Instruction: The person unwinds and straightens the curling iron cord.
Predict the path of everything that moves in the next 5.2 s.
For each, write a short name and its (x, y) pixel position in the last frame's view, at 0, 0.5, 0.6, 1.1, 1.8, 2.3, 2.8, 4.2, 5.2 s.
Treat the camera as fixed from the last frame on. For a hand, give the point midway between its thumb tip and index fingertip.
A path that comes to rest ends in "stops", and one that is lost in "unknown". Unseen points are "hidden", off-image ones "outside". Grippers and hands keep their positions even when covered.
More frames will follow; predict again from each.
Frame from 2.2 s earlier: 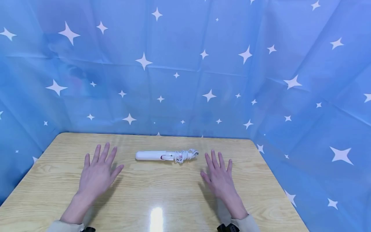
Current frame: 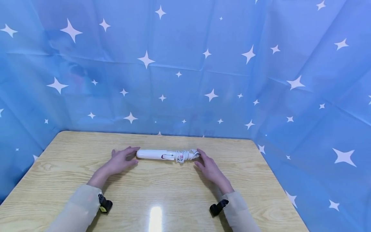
white curling iron with cord: (167, 155) (165, 158) (164, 160) (163, 163) (161, 163) (161, 161) (158, 159) (160, 160) (157, 159)
left hand: (143, 154) (143, 157) (144, 159) (143, 162) (141, 163) (139, 160) (141, 158) (143, 160) (139, 159)

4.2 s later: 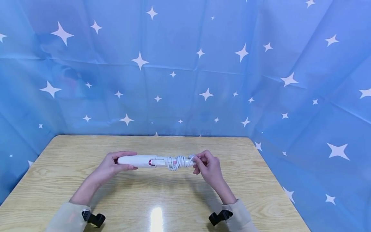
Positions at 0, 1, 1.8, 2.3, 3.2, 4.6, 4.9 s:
white curling iron with cord: (156, 161) (153, 160) (152, 156) (152, 160) (147, 152) (149, 153) (149, 154)
left hand: (139, 161) (136, 160) (135, 158) (135, 160) (130, 154) stops
right hand: (199, 159) (199, 157) (188, 166) (197, 159) (204, 167) (186, 167) (191, 167)

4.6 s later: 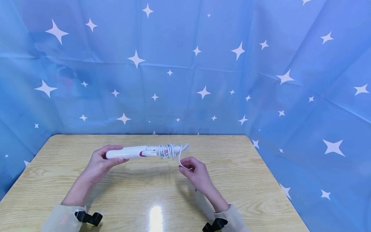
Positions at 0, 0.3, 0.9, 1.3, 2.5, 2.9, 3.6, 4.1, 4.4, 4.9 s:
white curling iron with cord: (147, 151) (146, 153) (143, 154) (144, 152) (143, 154) (138, 154) (134, 152) stops
left hand: (128, 154) (129, 154) (124, 156) (125, 155) (123, 157) (117, 157) (112, 156) stops
right hand: (184, 165) (189, 165) (206, 157) (203, 164) (194, 164) (211, 152) (217, 155) (213, 155) (197, 157) (181, 163)

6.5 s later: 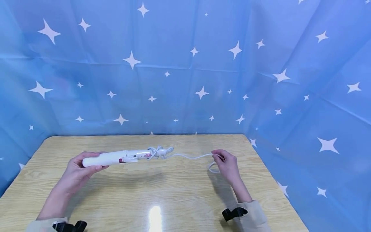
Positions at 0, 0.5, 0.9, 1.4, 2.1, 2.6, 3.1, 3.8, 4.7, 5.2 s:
white curling iron with cord: (126, 157) (126, 157) (126, 156) (123, 157) (122, 160) (118, 160) (121, 158) (121, 159) (117, 158) (108, 160)
left hand: (104, 161) (103, 161) (103, 160) (100, 161) (100, 164) (96, 164) (98, 162) (98, 164) (94, 162) (84, 164)
right hand: (218, 154) (210, 158) (190, 158) (180, 166) (206, 156) (213, 158) (204, 163) (177, 168) (189, 169) (213, 157)

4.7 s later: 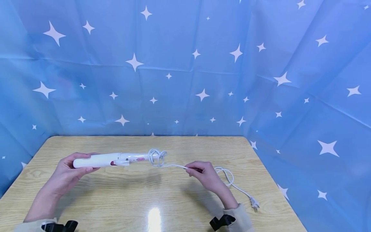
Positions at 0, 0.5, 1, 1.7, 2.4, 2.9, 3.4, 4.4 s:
white curling iron with cord: (119, 159) (109, 161) (109, 160) (107, 161) (108, 160) (107, 159) (104, 160) (108, 160)
left hand: (95, 162) (86, 164) (84, 164) (82, 166) (83, 166) (82, 164) (78, 165) (83, 164)
right hand: (190, 170) (214, 159) (208, 163) (181, 156) (177, 164) (192, 165) (200, 160) (192, 157)

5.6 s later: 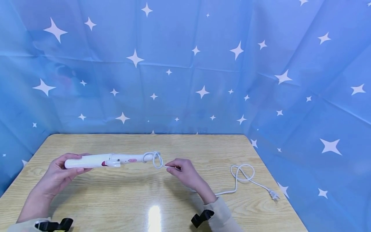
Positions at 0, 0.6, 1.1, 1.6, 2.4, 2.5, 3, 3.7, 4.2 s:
white curling iron with cord: (111, 160) (106, 162) (102, 162) (97, 162) (80, 159) (78, 160) (73, 159) stops
left hand: (87, 163) (82, 164) (76, 165) unknown
right hand: (170, 169) (183, 165) (192, 157) (207, 151) (206, 155) (204, 155) (202, 156) (171, 150) (153, 151)

